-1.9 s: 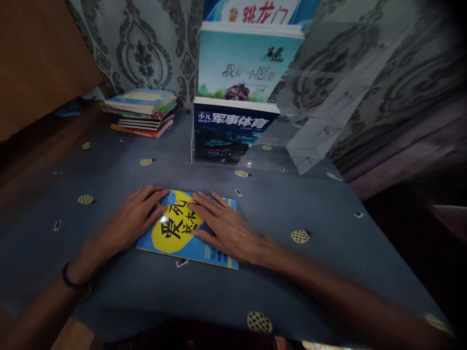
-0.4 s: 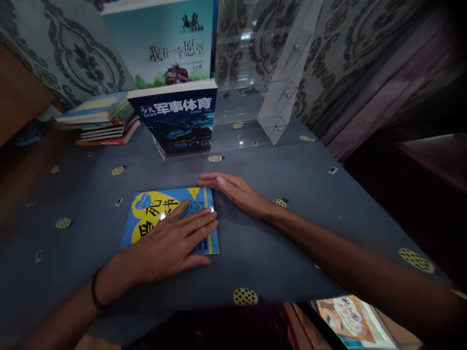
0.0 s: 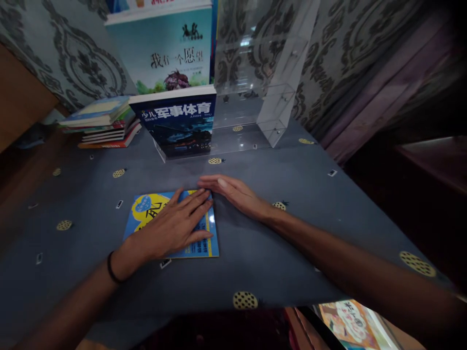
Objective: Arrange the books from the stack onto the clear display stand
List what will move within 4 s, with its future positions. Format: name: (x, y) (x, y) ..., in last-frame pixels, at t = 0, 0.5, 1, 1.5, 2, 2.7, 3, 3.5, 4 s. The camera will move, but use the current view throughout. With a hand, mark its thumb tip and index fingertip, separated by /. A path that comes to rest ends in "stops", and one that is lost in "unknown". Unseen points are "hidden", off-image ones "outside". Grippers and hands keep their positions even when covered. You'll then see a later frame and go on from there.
blue book with yellow heart: (172, 225) (175, 227) (174, 228) (167, 196) (178, 220) (174, 219) stops
left hand: (213, 237)/(213, 203) (173, 262)/(173, 215) (146, 261)/(144, 230) (112, 196)/(110, 198) (141, 195)/(141, 200) (157, 217)/(161, 201) (126, 243)/(137, 217) (113, 281)/(130, 257) (180, 221)/(189, 202)
right hand: (217, 179)/(198, 179) (198, 227)/(185, 205) (198, 280)/(169, 238) (184, 195)/(187, 190) (194, 193)/(196, 176) (178, 216)/(173, 193) (188, 214)/(178, 193) (191, 216)/(183, 195) (214, 176)/(200, 176)

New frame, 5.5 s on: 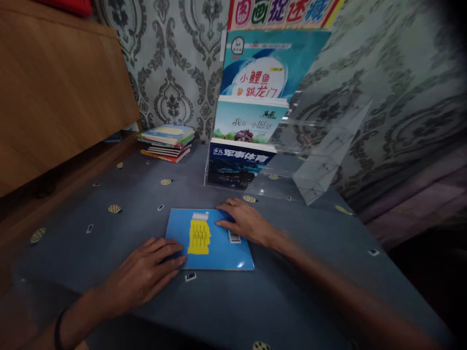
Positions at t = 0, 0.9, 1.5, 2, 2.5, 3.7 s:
blue book with yellow heart: (208, 237) (164, 316) (201, 304) (232, 183) (254, 143) (241, 157)
left hand: (174, 268)/(188, 260) (152, 315)/(173, 339) (170, 306)/(191, 265) (211, 182)/(217, 173) (231, 138)/(235, 127) (217, 154)/(213, 152)
right hand: (215, 220)/(214, 209) outside (229, 268)/(217, 232) (249, 206)/(236, 198) (260, 158)/(256, 159) (247, 169)/(254, 169)

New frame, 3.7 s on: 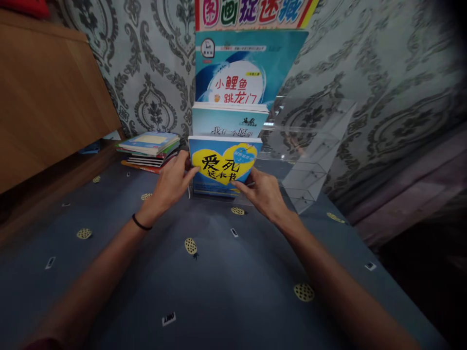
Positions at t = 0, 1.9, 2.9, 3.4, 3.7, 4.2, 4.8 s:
left hand: (197, 167)/(192, 164) (194, 170)/(194, 171) (183, 176)/(188, 179) (185, 179)/(192, 179) (184, 181)/(192, 180) (191, 169)/(194, 163) (189, 174)/(196, 158)
right hand: (232, 181)/(239, 179) (234, 188)/(236, 188) (234, 193)/(239, 193) (233, 198)/(241, 206) (233, 198)/(241, 206) (234, 187)/(238, 185) (231, 186)/(237, 190)

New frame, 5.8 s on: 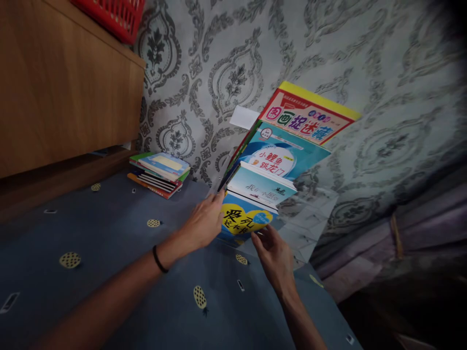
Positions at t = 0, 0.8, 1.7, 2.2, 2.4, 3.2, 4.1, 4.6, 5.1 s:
blue book with yellow heart: (244, 220) (243, 219) (242, 221) (240, 220) (236, 219) stops
left hand: (220, 212)/(227, 190) (209, 209)/(218, 210) (219, 212)/(228, 197) (220, 213)/(231, 194) unknown
right hand: (251, 230)/(255, 221) (247, 238)/(244, 240) (248, 236)/(247, 235) (248, 235)/(248, 233) (249, 235)/(249, 232) (268, 251)/(261, 234) (251, 315)/(243, 309) (253, 253)/(252, 240) (245, 250)/(243, 245)

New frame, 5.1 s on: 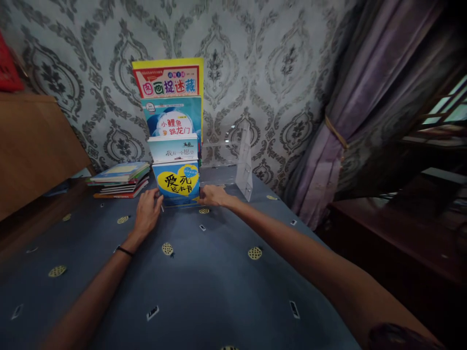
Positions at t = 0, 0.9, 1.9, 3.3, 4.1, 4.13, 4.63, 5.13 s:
left hand: (162, 196)/(162, 191) (161, 194)/(162, 189) (159, 179)/(157, 164) (160, 183)/(159, 165) stops
right hand: (199, 202)/(201, 200) (200, 200)/(201, 201) (195, 186)/(195, 182) (191, 190)/(193, 188) (193, 191)/(195, 190) (193, 191)/(195, 191) (194, 192)/(195, 193) (193, 189)/(194, 188)

